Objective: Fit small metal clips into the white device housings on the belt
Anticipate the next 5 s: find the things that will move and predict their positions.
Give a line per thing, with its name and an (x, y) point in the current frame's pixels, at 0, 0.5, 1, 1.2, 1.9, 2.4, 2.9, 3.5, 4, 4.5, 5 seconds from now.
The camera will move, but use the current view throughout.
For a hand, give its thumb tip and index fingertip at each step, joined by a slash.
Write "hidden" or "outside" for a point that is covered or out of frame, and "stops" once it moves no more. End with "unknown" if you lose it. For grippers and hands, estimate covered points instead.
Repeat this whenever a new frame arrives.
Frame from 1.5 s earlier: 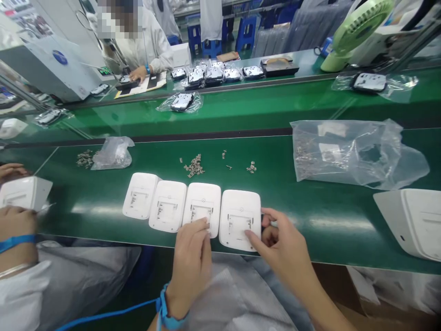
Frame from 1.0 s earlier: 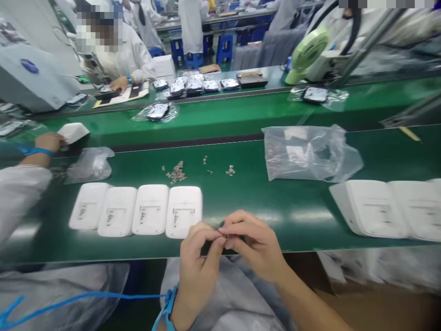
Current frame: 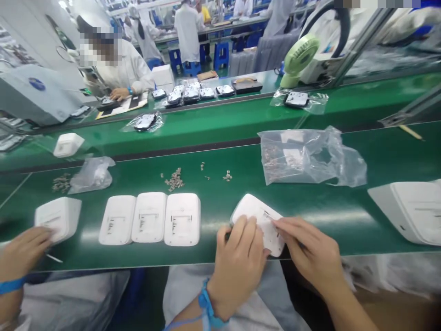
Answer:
white device housing: (256, 224) (247, 228) (246, 227) (246, 227) (245, 225) (244, 225) (244, 226) (242, 222) (246, 221) (244, 222) (232, 226)
small metal clip: (271, 220) (254, 218) (255, 218) (254, 219) (253, 216) (253, 217) (252, 219) hidden hidden hidden hidden
left hand: (264, 247)/(260, 228) (258, 255)/(251, 236) (263, 254)/(255, 234) (263, 253)/(254, 235) (259, 252)/(253, 239) (253, 253)/(253, 240) (256, 255)/(253, 242) (254, 250)/(248, 229) (246, 245)/(245, 226) (235, 234)/(226, 215) (259, 270)/(236, 236)
right hand: (282, 228)/(269, 225) (262, 221)/(255, 223) (264, 221)/(258, 220) (262, 222)/(257, 224) (261, 221)/(254, 215) (261, 225)/(259, 219) (262, 227)/(255, 222) (257, 227)/(261, 220) (207, 175)/(208, 176) (228, 185)/(228, 189) (225, 175)/(225, 179)

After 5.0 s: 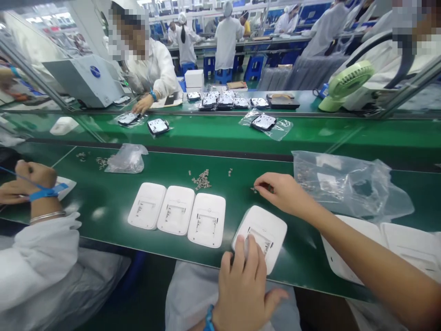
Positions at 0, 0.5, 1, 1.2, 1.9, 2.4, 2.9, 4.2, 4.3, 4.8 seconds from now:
white device housing: (260, 238) (242, 232) (222, 229) (221, 227) (219, 227) (220, 223) stops
left hand: (286, 291)/(262, 248) (269, 273)/(244, 240) (247, 260)/(225, 234) (244, 258)/(224, 232) (239, 256)/(224, 232) (304, 272)/(312, 261) (387, 289)/(394, 292) (361, 275)/(351, 264) (357, 296)/(354, 293) (285, 270)/(289, 277)
right hand: (259, 185)/(257, 189) (235, 176)/(234, 180) (233, 169)/(230, 173) (237, 172)/(234, 177) (236, 177)/(236, 177) (331, 231)/(320, 230) (390, 292)/(382, 287) (379, 261)/(377, 258) (318, 227)/(315, 226) (243, 175)/(242, 174)

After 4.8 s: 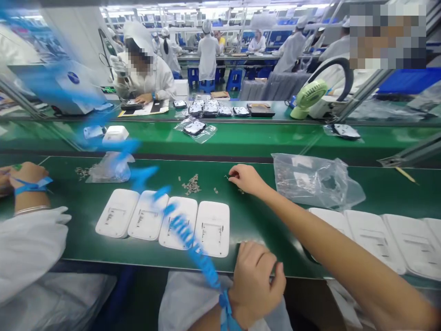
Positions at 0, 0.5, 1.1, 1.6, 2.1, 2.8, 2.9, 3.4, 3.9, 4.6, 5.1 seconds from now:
small metal clip: hidden hidden (281, 251) (289, 259) (295, 262) (296, 259) (295, 256) (300, 260) (307, 274) (320, 288) (308, 256)
left hand: (274, 265)/(278, 270) (244, 229)/(243, 213) (281, 256)/(279, 261) (289, 258)/(284, 261) (291, 259)/(279, 260) (297, 262)/(292, 266) (294, 263)/(287, 266) (293, 261)/(297, 263) (311, 275)/(308, 288) (318, 281)/(313, 289) (287, 253)/(291, 266)
right hand: (231, 179)/(230, 178) (242, 196)/(236, 192) (306, 250)/(292, 253) (314, 263)/(294, 262) (322, 280)/(308, 270) (319, 267)/(302, 260) (319, 263)/(303, 258) (323, 263)/(311, 260) (333, 267)/(315, 278) (342, 277)/(326, 293) (323, 256)/(312, 256)

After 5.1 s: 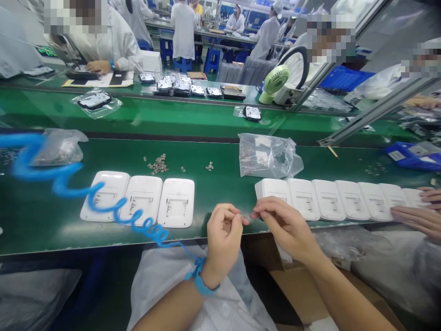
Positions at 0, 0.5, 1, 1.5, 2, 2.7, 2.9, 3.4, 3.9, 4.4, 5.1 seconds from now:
white device housing: (274, 196) (279, 200) (247, 213) (235, 213) (233, 212) (233, 213) (233, 214) (227, 209) (215, 199) stops
white device housing: (304, 199) (304, 199) (304, 199) (304, 199) (304, 199) (304, 199) (304, 199) (304, 199) (304, 199) (304, 199) (273, 207)
small metal clip: (252, 214) (304, 201) (258, 202) (237, 204) (238, 205) hidden hidden hidden hidden hidden hidden
small metal clip: hidden hidden hidden hidden hidden hidden hidden hidden (244, 214) (296, 222) (288, 204)
left hand: (237, 214)/(239, 224) (279, 182)/(287, 182) (237, 207)/(230, 208) (227, 208)/(219, 212) (227, 209)/(220, 212) (228, 209)/(220, 211) (227, 209)/(219, 210) (220, 206)/(216, 195) (234, 209)/(234, 199) (278, 223)/(296, 206) (274, 224)/(274, 209)
right hand: (263, 212)/(254, 214) (303, 204)/(307, 202) (261, 206)/(258, 202) (246, 207)/(239, 207) (245, 209)/(241, 207) (244, 205)/(241, 201) (246, 207)/(239, 202) (238, 207)/(237, 199) (250, 219)/(245, 213) (304, 229)/(296, 220) (296, 207)/(291, 205)

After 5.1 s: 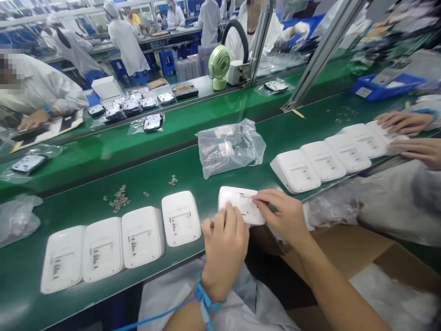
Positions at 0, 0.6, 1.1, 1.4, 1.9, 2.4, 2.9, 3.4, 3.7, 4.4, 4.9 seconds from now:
white device housing: (103, 248) (103, 248) (103, 248) (103, 248) (103, 248) (103, 248) (103, 248) (8, 295) outside stops
white device housing: (143, 236) (143, 236) (143, 236) (143, 236) (143, 236) (143, 236) (133, 244) (58, 275) (40, 280) stops
white device housing: (181, 218) (181, 218) (181, 218) (181, 218) (181, 218) (182, 221) (167, 230) (106, 255) (92, 257) stops
white device housing: (241, 205) (235, 209) (233, 209) (232, 209) (232, 210) (223, 206) (199, 210) (145, 235) (131, 234) stops
small metal clip: (252, 198) (238, 198) (236, 198) (236, 201) hidden hidden hidden hidden hidden hidden hidden
left hand: (244, 225)/(240, 208) (237, 231)/(237, 209) (236, 232)/(237, 208) (237, 232)/(236, 209) (238, 232)/(232, 213) (193, 246)/(189, 235) (139, 253)/(120, 252) (100, 272)/(81, 275) (89, 286)/(63, 298) (172, 250)/(173, 247) (191, 239)/(188, 238)
right hand: (259, 198)/(254, 199) (245, 203)/(238, 203) (246, 202)/(237, 201) (244, 203)/(239, 202) (244, 199)/(237, 196) (231, 199)/(232, 192) (208, 210)/(212, 207) (158, 238)/(160, 238) (142, 197)/(142, 199) (174, 193)/(175, 195) (152, 198)/(154, 200)

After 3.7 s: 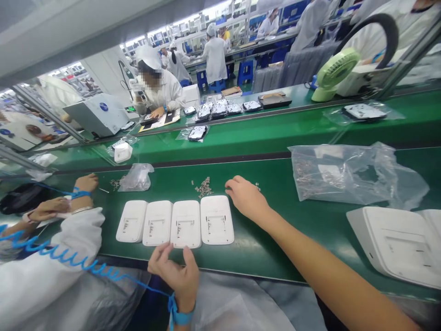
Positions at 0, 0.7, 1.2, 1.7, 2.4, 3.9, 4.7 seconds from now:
left hand: (186, 244)/(173, 244) (266, 257)/(270, 255) (277, 256)/(274, 252) (277, 256)/(272, 255) (276, 256)/(273, 254) (395, 251)/(377, 239) (256, 255)/(262, 255)
right hand: (230, 190)/(227, 192) (265, 199)/(265, 201) (239, 195)/(237, 197) (250, 178)/(247, 181) (200, 181)/(198, 184) outside (242, 195)/(238, 194)

